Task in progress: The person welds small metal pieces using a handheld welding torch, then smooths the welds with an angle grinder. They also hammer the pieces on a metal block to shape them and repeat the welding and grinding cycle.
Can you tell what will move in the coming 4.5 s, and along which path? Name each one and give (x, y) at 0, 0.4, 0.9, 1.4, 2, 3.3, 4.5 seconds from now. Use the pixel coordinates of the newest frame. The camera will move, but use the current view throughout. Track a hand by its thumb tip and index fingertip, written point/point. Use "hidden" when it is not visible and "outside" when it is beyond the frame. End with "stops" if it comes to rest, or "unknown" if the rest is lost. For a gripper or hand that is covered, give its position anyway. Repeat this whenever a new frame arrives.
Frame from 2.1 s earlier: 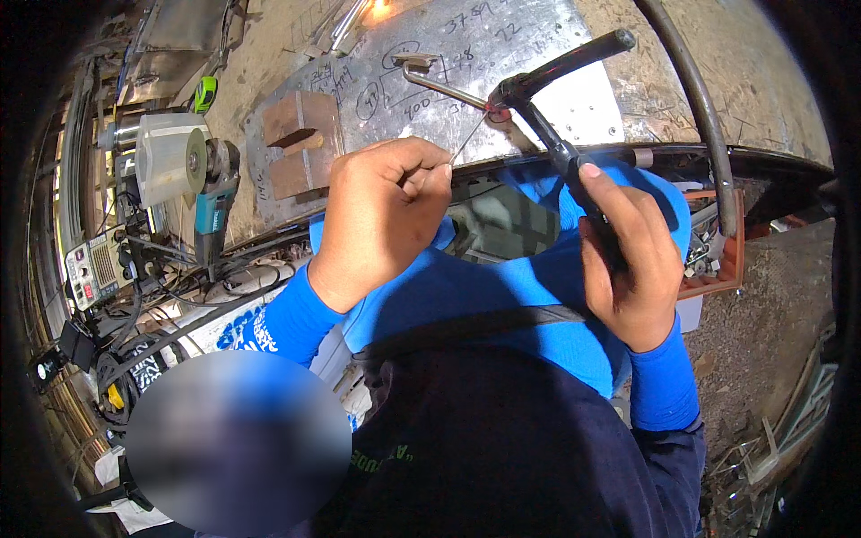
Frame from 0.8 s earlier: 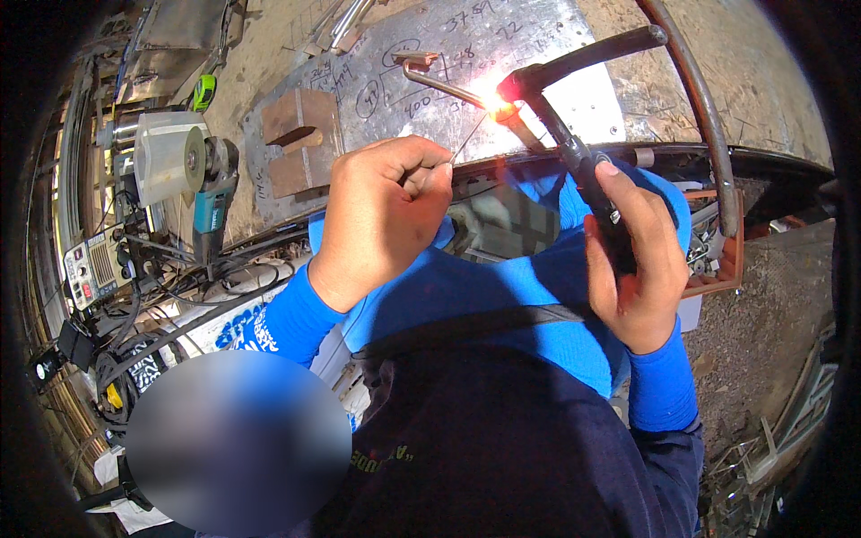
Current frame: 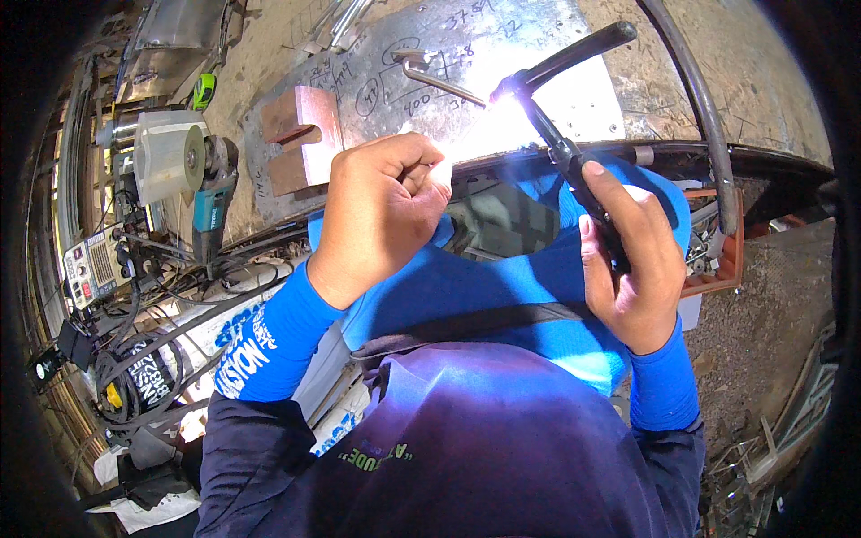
right hand: (598, 230)/(588, 167) (601, 224)/(601, 169) (602, 231)/(587, 172) (603, 221)/(608, 166) (603, 227)/(595, 168) (604, 220)/(607, 165) (607, 220)/(608, 166)

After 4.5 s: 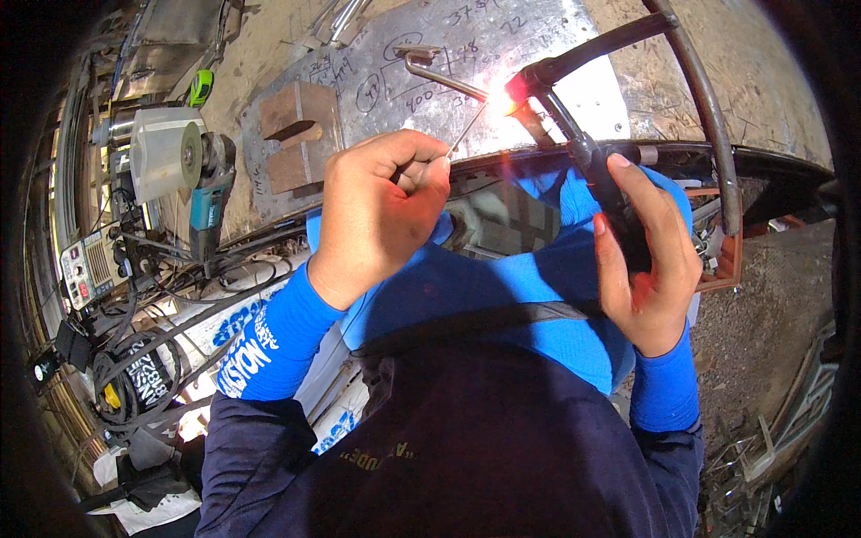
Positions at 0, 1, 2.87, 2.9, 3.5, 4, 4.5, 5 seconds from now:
bent metal rod with tab: (436, 77) (436, 77) (434, 86) (434, 89) (434, 97) (436, 99) (436, 104) (458, 97)
left hand: (441, 172)/(439, 165) (439, 178)/(439, 169) (397, 73)/(399, 57) (398, 76)/(398, 60) (394, 103)/(401, 75) (398, 109)/(400, 81) (397, 128)/(397, 104) (418, 118)/(418, 106)
right hand: (611, 219)/(614, 166) (603, 221)/(606, 167) (665, 311)/(653, 293) (664, 310)/(653, 293) (663, 308)/(652, 292) (664, 307)/(653, 290) (667, 305)/(654, 290) (670, 300)/(660, 283)

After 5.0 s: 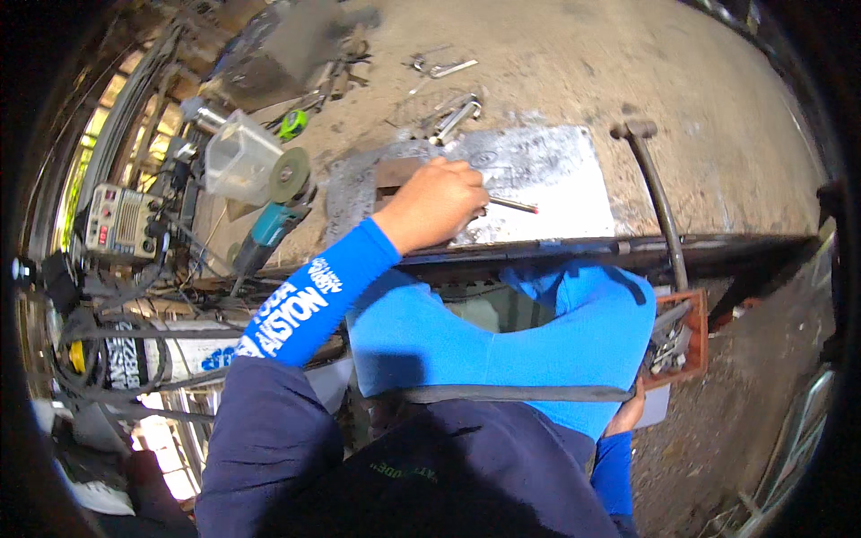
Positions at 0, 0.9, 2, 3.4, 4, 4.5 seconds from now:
bent metal rod with tab: (504, 203) (492, 202) (492, 202) (467, 268) stops
teal angle grinder: (274, 219) (284, 217) (697, 369) (543, 248) (538, 244) (536, 244)
left hand: (473, 213)/(475, 204) (284, 255)/(260, 242) (490, 257)/(494, 229) (459, 287)/(460, 299) stops
right hand: (641, 378)/(631, 366) (639, 324)/(648, 303) (736, 381)/(704, 335) (564, 288)/(573, 232) (565, 284)/(568, 219) (562, 283)/(569, 225)

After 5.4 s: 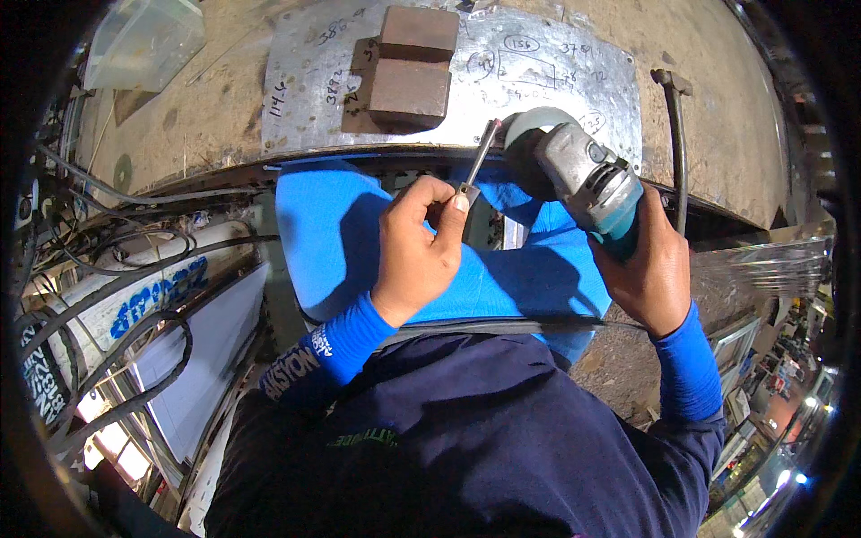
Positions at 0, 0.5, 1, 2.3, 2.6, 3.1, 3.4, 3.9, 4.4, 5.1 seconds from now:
bent metal rod with tab: (475, 167) (473, 176) (471, 175) (471, 185) (473, 183) (465, 191) (467, 193) (464, 198) (461, 207) (460, 208)
teal angle grinder: (600, 192) (580, 182) (582, 180) (580, 184) (583, 182) (572, 189) (582, 204) (572, 212) (560, 217) (560, 218)
left hand: (463, 198)/(455, 208) (461, 201)/(456, 208) (461, 201)/(454, 206) (444, 191)/(448, 204) (444, 191)/(450, 205) (444, 190)/(450, 202) (439, 200)/(447, 210) (438, 208)/(441, 219) (435, 208)/(442, 215) (432, 207)/(447, 213)
right hand: (604, 238)/(628, 184) (593, 227)/(616, 161) (598, 227)/(614, 159) (599, 233)/(611, 164) (602, 229)/(614, 157) (598, 237)/(603, 168) (601, 253)/(610, 180) (583, 262)/(600, 190) (579, 264)/(592, 193) (578, 265)/(593, 196)

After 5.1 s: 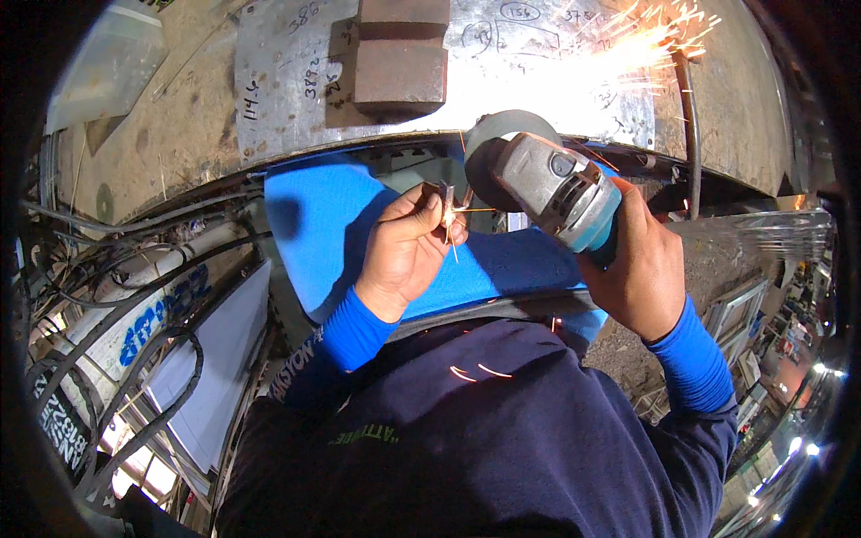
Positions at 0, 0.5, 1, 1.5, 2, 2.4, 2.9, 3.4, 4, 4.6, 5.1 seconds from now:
bent metal rod with tab: (465, 196) (471, 188) (474, 170) (464, 197) (476, 174) (478, 166) (482, 169) (477, 188) (473, 188) (468, 172) (470, 148)
teal angle grinder: (573, 199) (585, 186) (596, 206) (577, 203) (605, 180) (611, 206) (606, 203) (586, 193) (590, 201) (594, 198) (627, 219)
left hand: (434, 197)/(450, 201) (435, 197)/(450, 195) (440, 197)/(444, 203) (455, 202)/(453, 206) (452, 201)/(452, 201) (455, 192)/(452, 194) (452, 190)/(457, 192) (450, 189)/(455, 181) (457, 193)/(455, 177) (455, 171)/(453, 157) (436, 169)/(437, 156)
right hand: (593, 248)/(608, 175) (598, 240)/(615, 169) (609, 257)/(626, 186) (603, 249)/(612, 178) (610, 235)/(633, 176) (608, 259)/(635, 194) (616, 253)/(636, 181) (603, 246)/(618, 174) (605, 255)/(621, 181) (612, 255)/(622, 175) (629, 276)/(652, 195)

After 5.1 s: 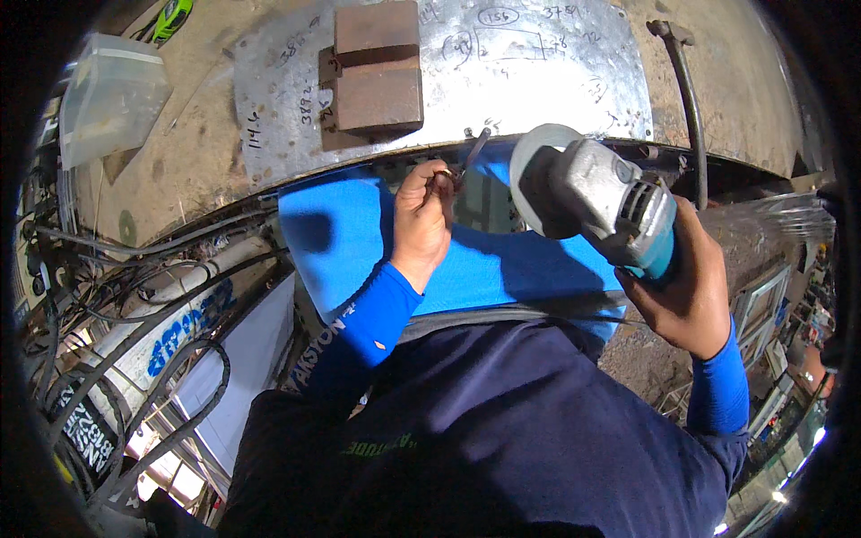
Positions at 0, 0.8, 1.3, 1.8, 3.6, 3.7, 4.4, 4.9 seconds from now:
bent metal rod with tab: (471, 156) (472, 158) (455, 168) (476, 150) outside stops
teal angle grinder: (628, 217) (601, 209) (589, 196) (636, 250) (189, 70) (182, 77) (207, 59) (198, 58)
left hand: (441, 179)/(441, 166) (445, 173)/(446, 163) (450, 174)/(446, 158) (445, 177)/(450, 171) (207, 210)/(154, 160) (189, 206)/(139, 162) (205, 126)/(169, 105) (187, 114)/(142, 109)
right hand: (634, 274)/(652, 190) (618, 274)/(617, 182) (607, 262)/(613, 175) (626, 304)/(641, 229) (623, 301)/(629, 249) (628, 300)/(634, 252) (537, 309)/(536, 286) (517, 286)/(515, 271)

